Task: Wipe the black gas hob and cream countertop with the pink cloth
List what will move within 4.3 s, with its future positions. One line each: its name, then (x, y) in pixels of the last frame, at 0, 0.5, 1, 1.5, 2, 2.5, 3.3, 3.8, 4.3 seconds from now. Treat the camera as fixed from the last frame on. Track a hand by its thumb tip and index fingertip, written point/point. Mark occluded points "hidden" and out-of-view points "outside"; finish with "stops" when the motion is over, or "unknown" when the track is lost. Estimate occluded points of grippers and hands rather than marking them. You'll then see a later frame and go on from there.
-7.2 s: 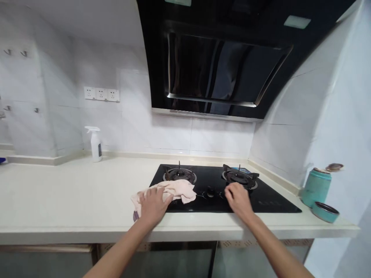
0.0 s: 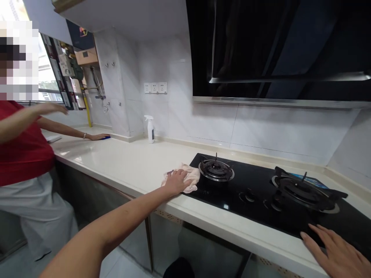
pink cloth: (183, 178) (215, 217) (164, 201) (150, 192) (231, 224) (292, 253) (157, 195) (149, 194) (203, 217)
left hand: (190, 181)/(188, 175) (227, 233)/(221, 212) (160, 213)/(165, 190) (147, 200)/(153, 187) (234, 236)/(237, 219) (296, 258)/(305, 251) (154, 201)/(157, 190) (151, 200)/(152, 185) (207, 222)/(208, 211)

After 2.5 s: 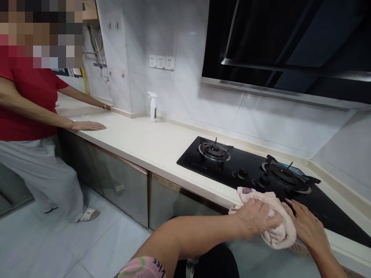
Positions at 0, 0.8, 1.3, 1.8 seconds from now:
pink cloth: (265, 216) (159, 167) (152, 165) (198, 187)
left hand: (268, 219)/(276, 215) (156, 172)/(159, 162) (153, 170)/(154, 158) (201, 192)/(204, 183)

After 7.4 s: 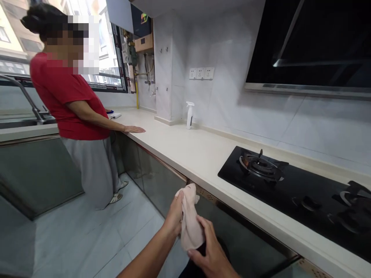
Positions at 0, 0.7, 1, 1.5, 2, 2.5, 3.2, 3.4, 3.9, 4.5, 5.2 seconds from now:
pink cloth: (190, 218) (183, 240) (181, 231) (178, 227) (171, 231) (169, 229) (169, 229) (167, 235) (167, 229) (165, 223) (186, 182)
left hand: (182, 191)/(188, 194) (164, 239)/(166, 236) (163, 238)/(157, 238) (159, 217)/(147, 229) (153, 234)/(149, 235) (140, 236)/(135, 241) (139, 236)/(134, 235) (134, 238)/(130, 239) (133, 235)/(135, 230) (139, 217)/(137, 222) unknown
right hand: (195, 249)/(196, 219) (195, 221)/(193, 230) (203, 216)/(196, 220) (201, 217)/(202, 229) (201, 208)/(201, 219) (193, 220)/(196, 216) (202, 218)/(199, 217) (203, 222)/(200, 220) (200, 212)/(198, 212) (198, 208)/(199, 211) (253, 152)/(256, 156)

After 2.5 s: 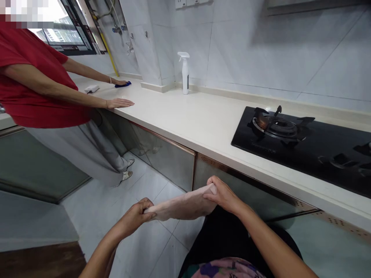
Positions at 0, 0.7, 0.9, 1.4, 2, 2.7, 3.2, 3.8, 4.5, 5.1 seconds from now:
pink cloth: (183, 205) (183, 206) (182, 211) (181, 205) (178, 200) (200, 165) (236, 116) (238, 135) hidden hidden
left hand: (155, 214)/(150, 218) (153, 214)/(148, 213) (149, 216)/(145, 217) (147, 212)/(148, 206) (149, 197)/(148, 199) unknown
right hand: (206, 192)/(208, 188) (215, 189)/(211, 187) (216, 192)/(213, 190) (213, 184)/(209, 183) (210, 180)/(211, 182) (305, 107)/(304, 113) (328, 55)/(332, 54) (280, 176)/(268, 176) (246, 214)/(238, 214) (339, 196)/(316, 188)

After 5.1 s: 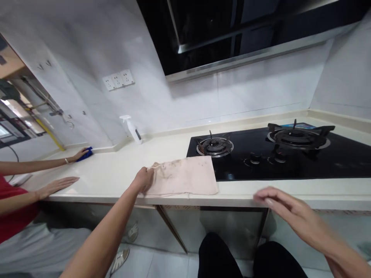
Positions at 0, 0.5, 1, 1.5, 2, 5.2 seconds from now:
pink cloth: hidden (204, 173) (200, 174) (179, 164) (175, 157) (297, 178)
right hand: (263, 197)/(254, 194) (239, 173)/(235, 166) (212, 166)/(208, 159) (168, 169)/(171, 160) (164, 160)/(169, 153) (277, 170)/(282, 162)

